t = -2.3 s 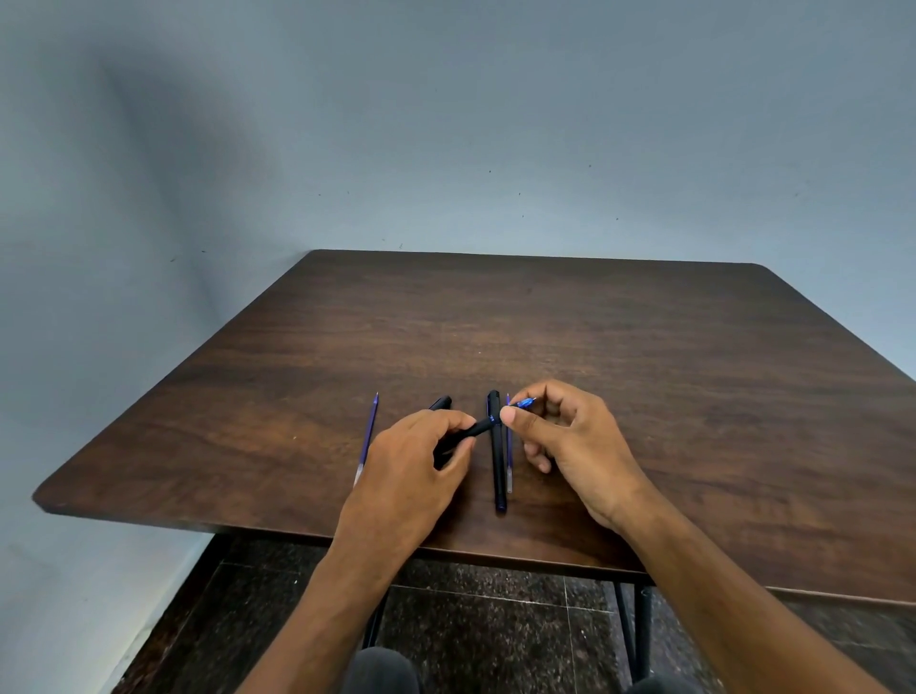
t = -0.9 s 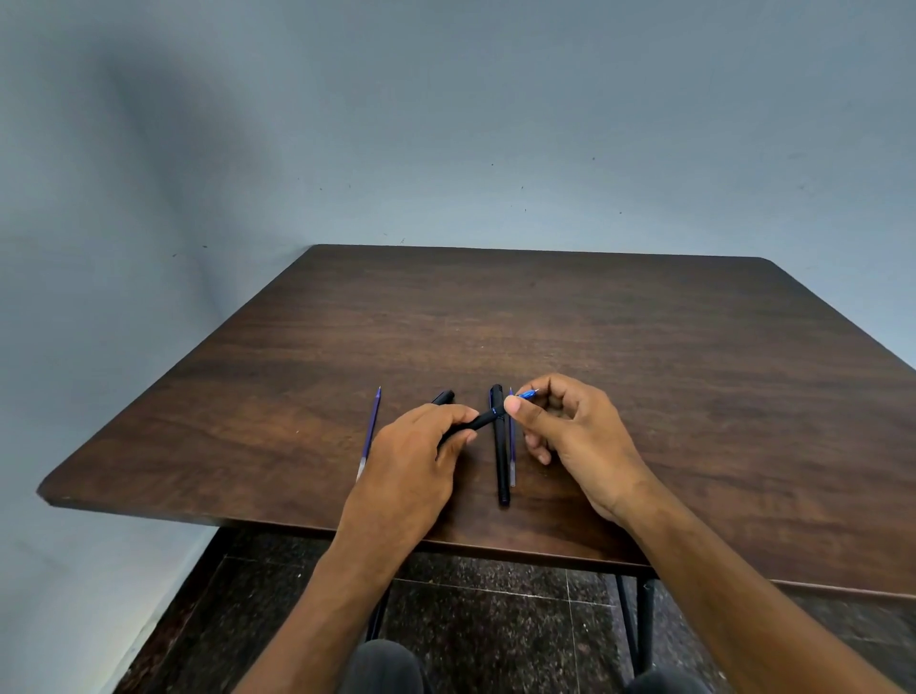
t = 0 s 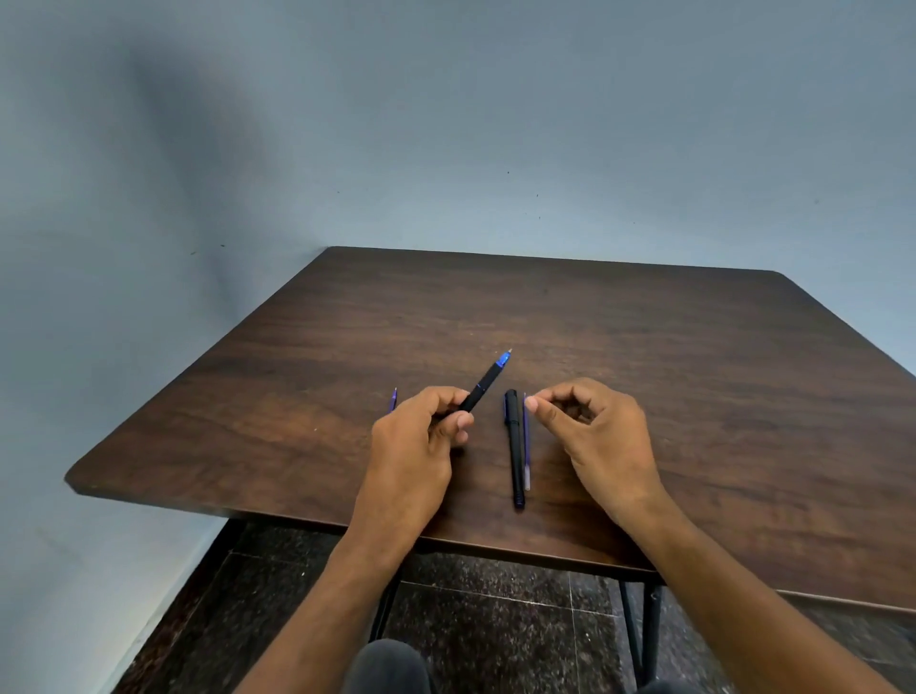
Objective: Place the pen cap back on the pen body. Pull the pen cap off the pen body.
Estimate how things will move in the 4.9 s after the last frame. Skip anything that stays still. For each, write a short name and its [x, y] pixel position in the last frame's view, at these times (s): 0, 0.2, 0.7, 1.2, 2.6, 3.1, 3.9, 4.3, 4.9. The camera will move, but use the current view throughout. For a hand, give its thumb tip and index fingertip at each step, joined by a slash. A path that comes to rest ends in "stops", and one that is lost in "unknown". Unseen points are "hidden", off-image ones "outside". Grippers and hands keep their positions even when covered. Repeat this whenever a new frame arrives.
black pen with blue tip: [474, 396] [453, 385] [444, 387] [455, 395] [505, 425] [508, 426] [535, 403] [643, 451] [659, 476]
black pen cap: [461, 402] [461, 402] [466, 403] [510, 371] [553, 408] [547, 418] [569, 374] [635, 404] [652, 428]
left hand: [462, 416]/[472, 400] [444, 408]/[452, 391] [447, 405]/[455, 390] [457, 406]/[457, 389] [489, 426]/[496, 411] [473, 439]/[493, 417] [509, 413]/[529, 388] [578, 412]/[590, 402] [612, 431]/[619, 432]
right hand: [526, 400]/[533, 402] [499, 403]/[492, 391] [454, 409]/[448, 404] [509, 377]/[498, 353] [534, 412]/[522, 402] [524, 419]/[512, 411] [522, 402]/[518, 409] [609, 413]/[626, 445] [606, 435]/[644, 454]

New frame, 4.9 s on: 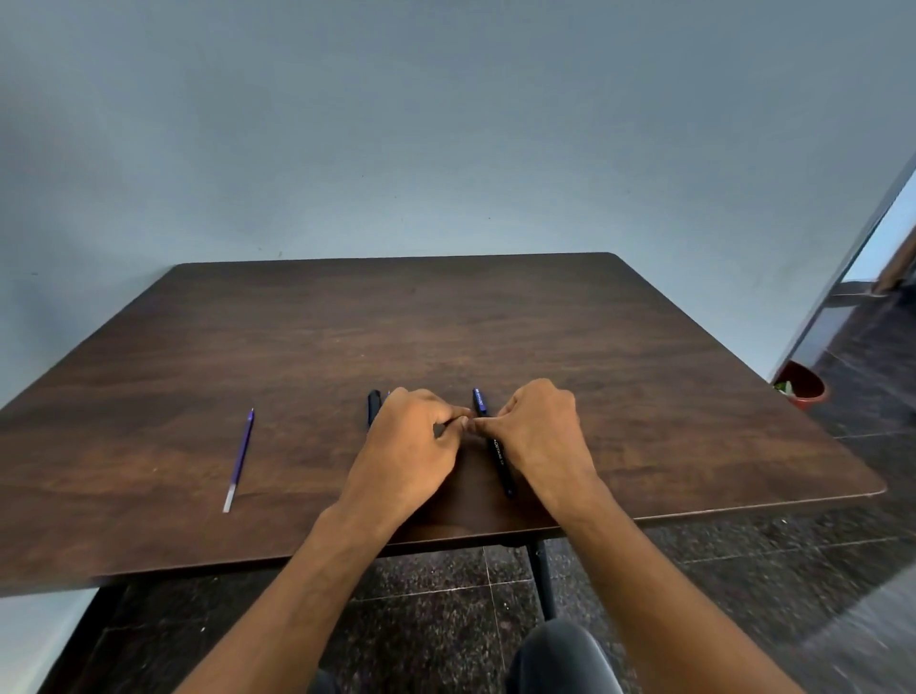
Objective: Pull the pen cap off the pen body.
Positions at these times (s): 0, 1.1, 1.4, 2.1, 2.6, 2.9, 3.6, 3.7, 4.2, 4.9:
black pen with blue tip: [495, 446] [468, 447] [468, 447] [468, 447] [468, 447] [468, 447] [468, 447] [468, 447] hidden hidden
black pen cap: [481, 405] [462, 400] stops
black pen barrel: [377, 464] [377, 464] [373, 472] [397, 445] [374, 424] [361, 424] [365, 432] [365, 434] [391, 448] [428, 450]
black pen cap with blue clip: [375, 405] [375, 405] [371, 407] [362, 386] [354, 395] [341, 402] [334, 406] [336, 405] [325, 406] [351, 403]
black and blue pen grip section: hidden hidden hidden hidden hidden hidden hidden hidden [361, 433] [390, 416]
left hand: [462, 414]/[470, 413] [326, 410]/[342, 406] [328, 411]/[344, 406] [322, 399]/[337, 404] [330, 389]/[351, 402] [337, 398]/[346, 400] [329, 407]/[340, 399] [329, 407]/[341, 398] [317, 398]/[331, 396] [363, 394]/[362, 425]
right hand: [462, 418]/[498, 429] [362, 422]/[381, 419] [362, 426]/[382, 423] [377, 410]/[390, 434] [367, 425]/[370, 406] [348, 421]/[347, 447] [341, 420]/[350, 459] [340, 421]/[336, 448] [387, 438]/[369, 460] [405, 440]/[404, 428]

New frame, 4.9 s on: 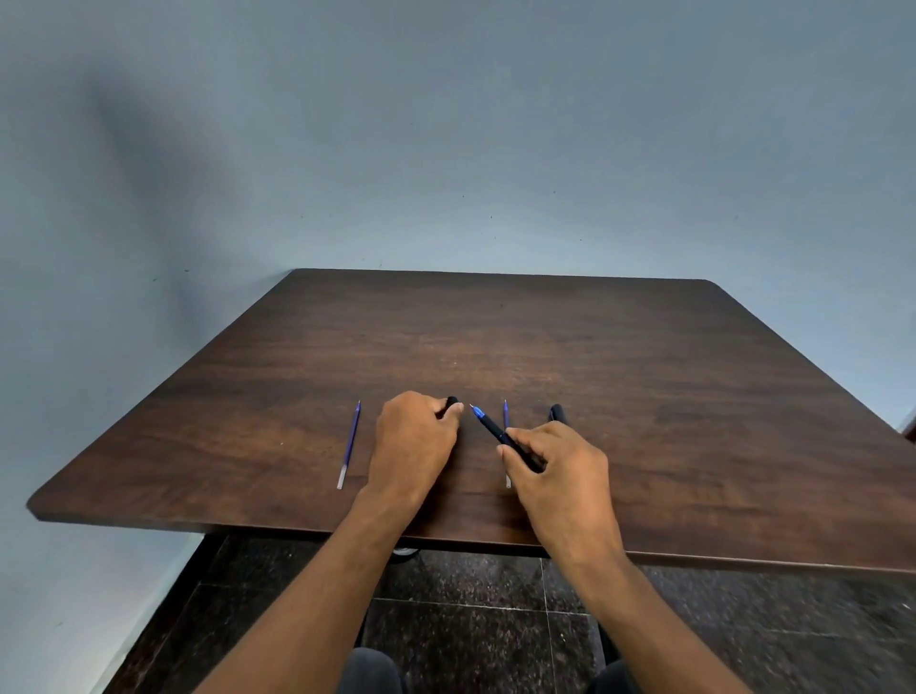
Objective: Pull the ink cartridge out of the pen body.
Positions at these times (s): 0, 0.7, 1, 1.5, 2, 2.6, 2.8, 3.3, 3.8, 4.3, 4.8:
black pen barrel: [527, 458] [519, 436] [508, 440] stops
black and blue pen grip section: [488, 422] [483, 396] [463, 402] [459, 404] [458, 403] [459, 404] [463, 401] [457, 404] [454, 407] [456, 405] [443, 398]
left hand: [460, 399]/[457, 428] [462, 400]/[462, 375] [454, 400]/[469, 386] [462, 394]/[462, 413] [465, 405]/[467, 401] [468, 403]/[466, 400] [464, 404]/[472, 383] [465, 400]/[463, 406] [466, 403]/[458, 416] [466, 410]/[470, 394] [452, 388]/[452, 406]
right hand: [500, 446]/[500, 435] [500, 425]/[500, 405] [483, 429]/[481, 409] [480, 432]/[479, 419] [477, 434]/[478, 420] [479, 434]/[480, 420] [481, 431]/[481, 418] [478, 435]/[479, 420] [476, 439]/[477, 423] [479, 436]/[478, 420] [479, 438]/[478, 403]

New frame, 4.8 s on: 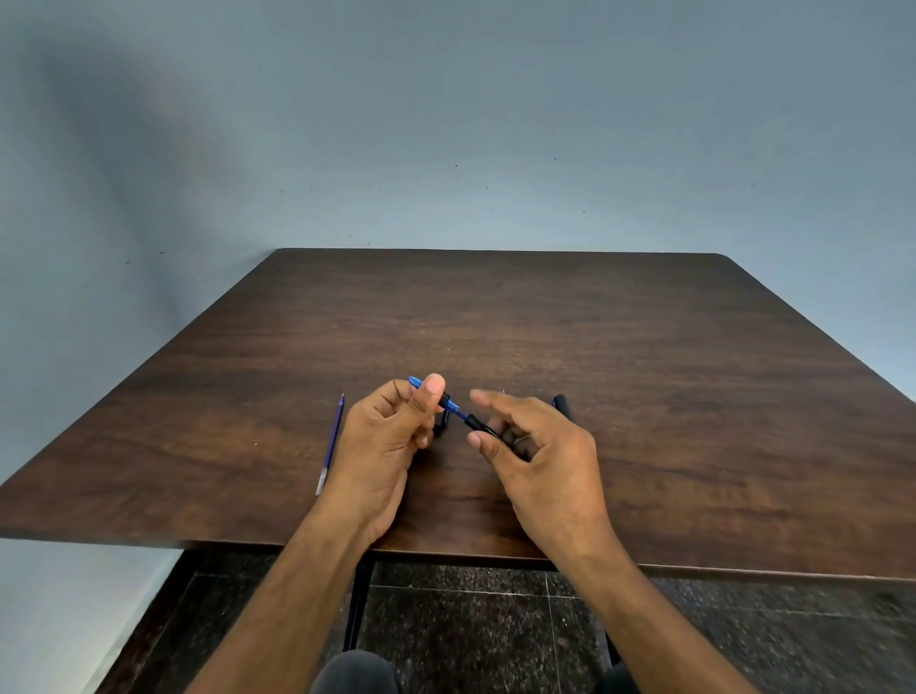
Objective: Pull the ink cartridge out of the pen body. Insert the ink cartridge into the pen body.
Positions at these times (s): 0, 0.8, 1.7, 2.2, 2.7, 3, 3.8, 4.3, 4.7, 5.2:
black pen barrel: [502, 442] [518, 439] [508, 443] [501, 465] [504, 445] [501, 445] [487, 456] [481, 458] [482, 460] [502, 467]
black and blue pen grip section: [431, 393] [416, 391] [417, 448] [421, 453] [424, 458] [424, 458] [424, 458] [424, 458] [424, 458] hidden
blue ink cartridge: hidden [470, 400] [469, 404] [471, 397] [460, 409] [429, 387] [323, 454] [323, 450] stops
left hand: [441, 382]/[442, 401] [417, 376]/[422, 383] [437, 439]/[416, 432] [440, 415]/[444, 403] [448, 393]/[455, 403] [398, 349]/[405, 368] [327, 391]/[333, 410] [332, 393]/[327, 416] [330, 393]/[330, 414] [438, 420]/[442, 415]
right hand: [473, 437]/[471, 397] [490, 426]/[479, 398] [484, 432]/[478, 406] [476, 434]/[479, 406] [474, 437]/[471, 406] [471, 440]/[467, 409] [461, 453]/[454, 418] [455, 458]/[450, 422] [455, 457]/[450, 423] [475, 429]/[483, 412]

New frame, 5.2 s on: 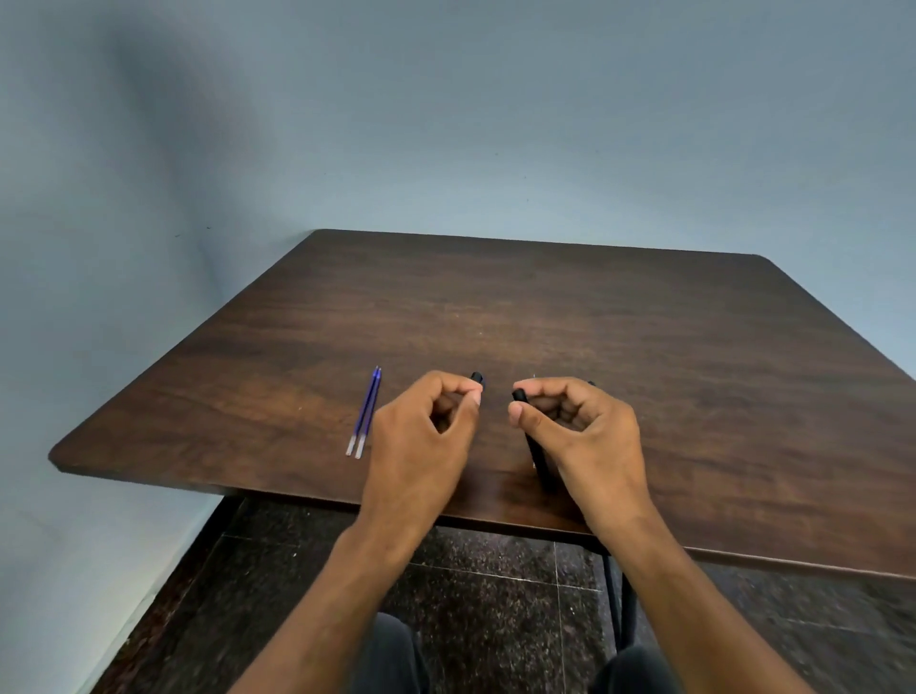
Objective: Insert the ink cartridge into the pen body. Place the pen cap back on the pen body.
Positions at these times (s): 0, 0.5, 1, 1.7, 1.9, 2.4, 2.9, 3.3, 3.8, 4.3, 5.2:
black pen barrel: [534, 442] [532, 403] [503, 398] [490, 390] [492, 392] [497, 398] [504, 400] [506, 401] [502, 398] [454, 361] [444, 368]
black and blue pen grip section: [457, 430] [457, 430] [457, 430] [457, 430] [457, 430] [457, 430] [457, 430] [457, 430] [457, 430] [457, 430] [485, 414]
blue ink cartridge: [534, 384] [534, 384] [534, 384] [543, 377] [530, 380] [578, 370] [604, 335] [587, 345] [550, 365] [483, 328] [480, 332]
left hand: [475, 395]/[480, 390] [541, 423]/[536, 388] [515, 402]/[516, 379] [503, 393]/[502, 375] [504, 395]/[503, 376] [511, 406]/[508, 389] [519, 405]/[516, 391] [519, 406]/[516, 391] [515, 404]/[512, 387] [457, 361]/[464, 353] [451, 368]/[456, 352]
right hand: [510, 405]/[518, 389] [539, 385]/[555, 374] [551, 386]/[556, 380] [541, 397]/[552, 398] [537, 405]/[550, 395] [563, 375]/[576, 393] [594, 342]/[589, 348] [585, 349]/[582, 355] [563, 341]/[564, 351] [523, 342]/[530, 349] [477, 409]/[484, 434]

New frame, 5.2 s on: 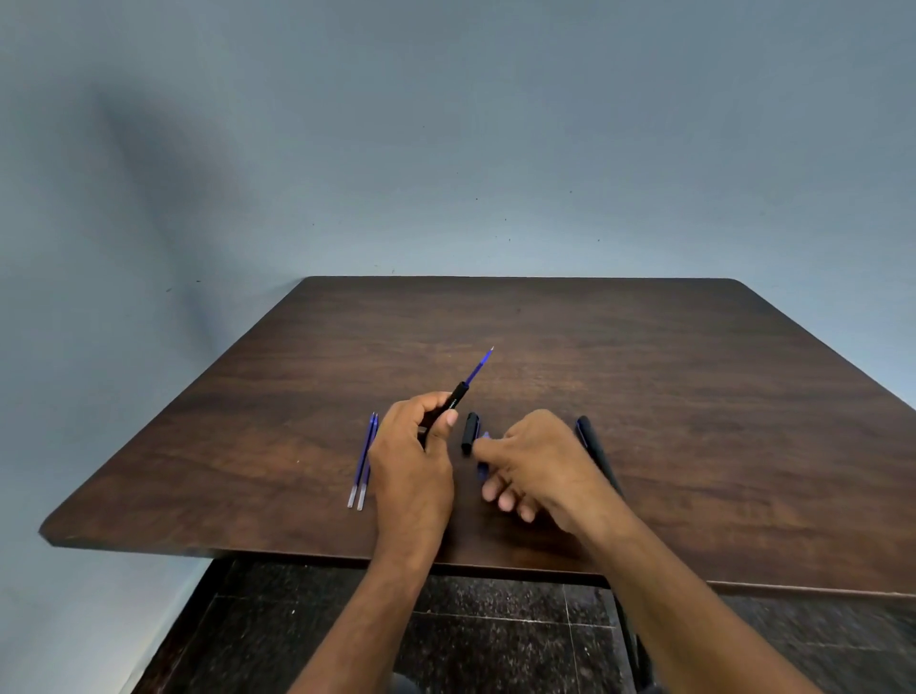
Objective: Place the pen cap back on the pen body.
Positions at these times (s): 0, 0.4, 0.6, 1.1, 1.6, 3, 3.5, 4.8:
black pen barrel: [441, 412] [455, 420] [457, 422] stops
black and blue pen grip section: [484, 455] [554, 361] [556, 355] [548, 359] [510, 385] [509, 393] stops
blue ink cartridge: [474, 373] [496, 389] [498, 390] [499, 392] hidden hidden hidden hidden
left hand: [448, 412]/[452, 396] [467, 428]/[467, 406] [469, 429]/[469, 406] [468, 429]/[470, 407] stops
right hand: [476, 451]/[485, 476] [541, 368]/[540, 381] [542, 364]/[539, 366] [534, 367]/[533, 369] [501, 395]/[499, 399] [488, 407]/[491, 408] stops

